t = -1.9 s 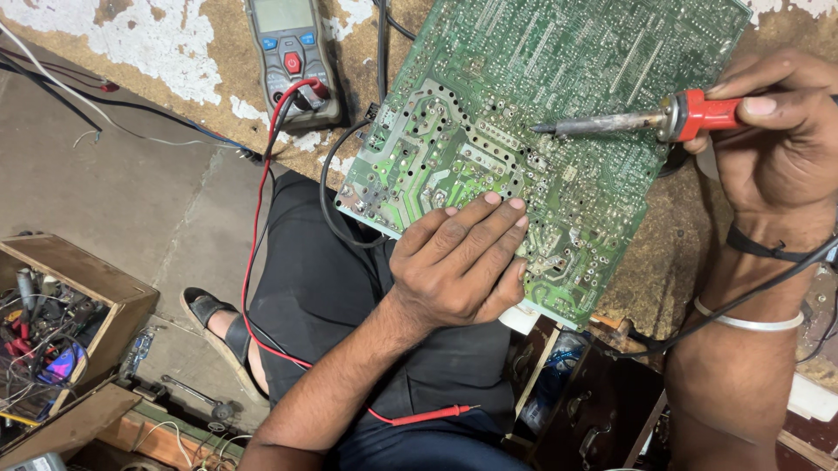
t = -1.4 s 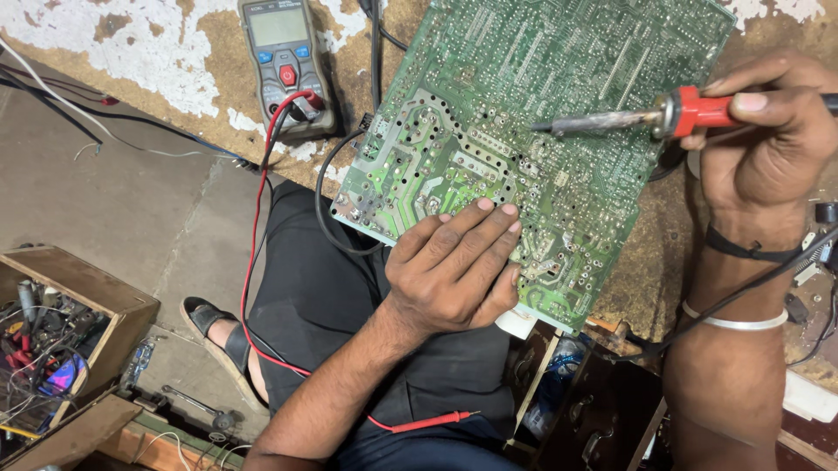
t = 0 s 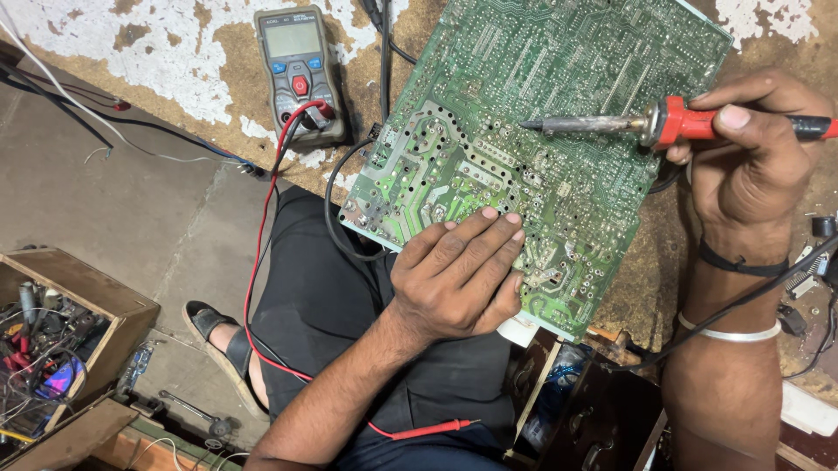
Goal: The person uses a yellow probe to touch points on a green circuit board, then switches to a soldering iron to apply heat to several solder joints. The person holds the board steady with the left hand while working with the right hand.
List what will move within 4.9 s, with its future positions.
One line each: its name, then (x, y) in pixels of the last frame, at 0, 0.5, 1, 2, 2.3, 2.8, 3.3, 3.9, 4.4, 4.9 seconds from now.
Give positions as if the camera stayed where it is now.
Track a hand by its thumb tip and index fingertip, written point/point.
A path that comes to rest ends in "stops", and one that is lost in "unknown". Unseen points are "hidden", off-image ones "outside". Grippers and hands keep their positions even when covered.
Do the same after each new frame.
red and black soldering iron: (674, 122) (666, 134) (655, 162) (658, 144) (660, 135) (671, 140) (656, 136) stops
right hand: (732, 120)/(709, 126) (717, 132)/(698, 128) (680, 186)/(688, 166) (691, 174)/(690, 145) (699, 160)/(697, 131) (712, 163)/(705, 139) (700, 164)/(697, 135) (698, 171)/(693, 143) stops

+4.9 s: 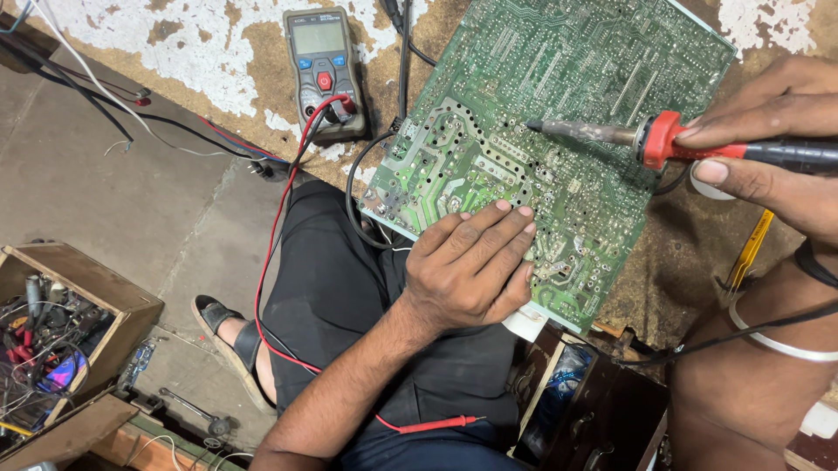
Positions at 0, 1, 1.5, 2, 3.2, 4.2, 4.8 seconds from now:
right hand: (699, 169)/(701, 139) (699, 170)/(699, 141) (698, 174)/(697, 143) (700, 173)/(699, 141) (715, 126)/(698, 110) (714, 140)/(702, 122) (707, 151)/(700, 127)

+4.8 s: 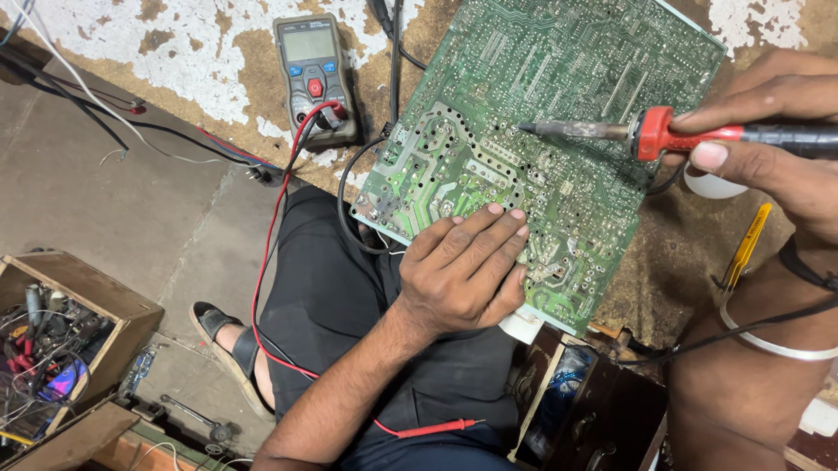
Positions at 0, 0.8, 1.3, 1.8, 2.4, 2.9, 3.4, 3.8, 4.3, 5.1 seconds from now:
red and black soldering iron: (655, 133) (652, 136) (653, 138) (652, 139) (653, 138) (650, 138) (655, 141) (652, 139) (646, 144) (651, 157)
right hand: (697, 151)/(689, 127) (693, 153)/(685, 126) (696, 157)/(691, 133) (691, 162)/(685, 132) (691, 158)/(685, 128) (693, 160)/(686, 125) (694, 161)/(684, 127) (694, 161)/(684, 126) (695, 165)/(683, 134) (694, 179)/(682, 146)

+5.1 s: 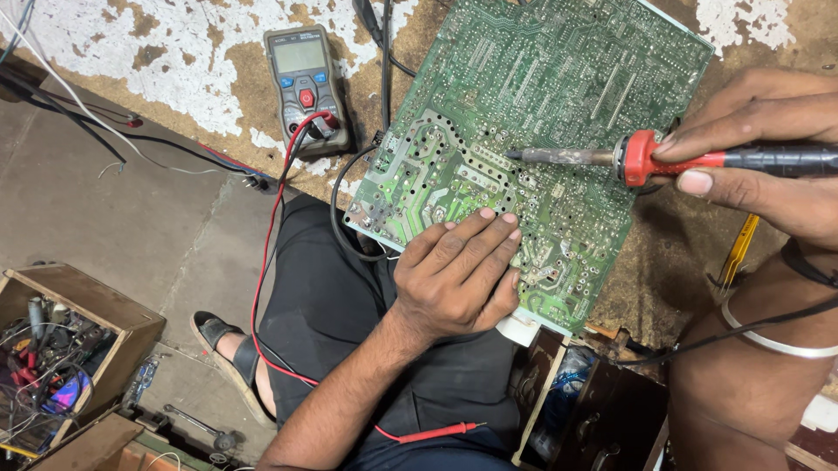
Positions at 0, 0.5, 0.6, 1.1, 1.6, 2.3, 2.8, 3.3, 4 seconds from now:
right hand: (683, 180)/(670, 147) (681, 192)/(666, 163) (679, 194)/(664, 165) (675, 200)/(659, 168) (681, 186)/(668, 153) (683, 189)/(671, 159) (683, 195)/(665, 164) (679, 194)/(662, 166) (681, 190)/(667, 149)

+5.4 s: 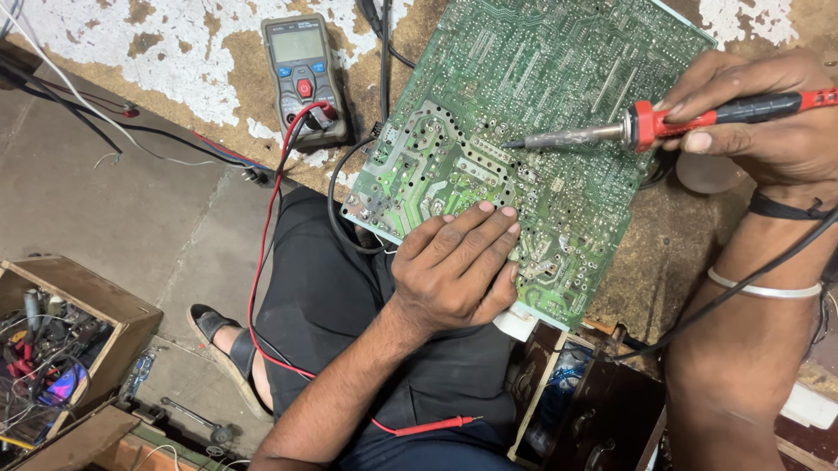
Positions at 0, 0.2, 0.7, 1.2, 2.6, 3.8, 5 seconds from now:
red and black soldering iron: (646, 126) (645, 131) (643, 143) (647, 124) (648, 118) (651, 121) (641, 119)
right hand: (686, 141)/(678, 108) (689, 148)/(684, 118) (692, 171)/(680, 139) (693, 132)/(677, 111) (695, 102)/(670, 93) (701, 103)/(680, 106) (694, 96)/(659, 106)

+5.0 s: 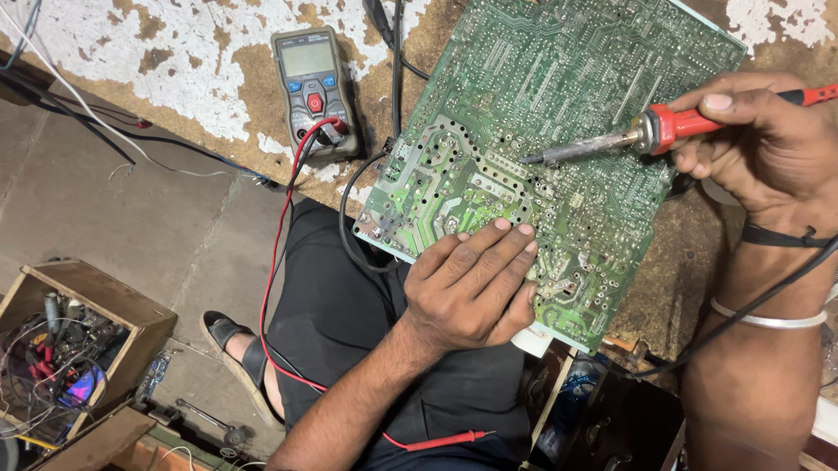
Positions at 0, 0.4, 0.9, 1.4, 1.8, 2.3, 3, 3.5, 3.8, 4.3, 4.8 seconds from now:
red and black soldering iron: (664, 128) (670, 136) (675, 153) (640, 183) (651, 135) (607, 79) (615, 84) (613, 82) stops
left hand: (528, 280)/(528, 242) (527, 282)/(528, 243) (528, 279)/(528, 243) (527, 279)/(526, 244) (528, 279)/(530, 245) (526, 278)/(528, 242) (525, 281)/(528, 242) (524, 282)/(526, 243) (534, 277)/(531, 241) (536, 226)/(506, 163) (535, 235)/(501, 170)
right hand: (722, 105)/(684, 115) (719, 113)/(693, 122) (731, 151)/(710, 136) (685, 204)/(667, 174) (691, 131)/(671, 103) (670, 105)/(637, 66) (674, 114)/(621, 86) (672, 111)/(629, 81) (675, 119)/(631, 85) (675, 116)/(636, 80) (669, 117)/(610, 84)

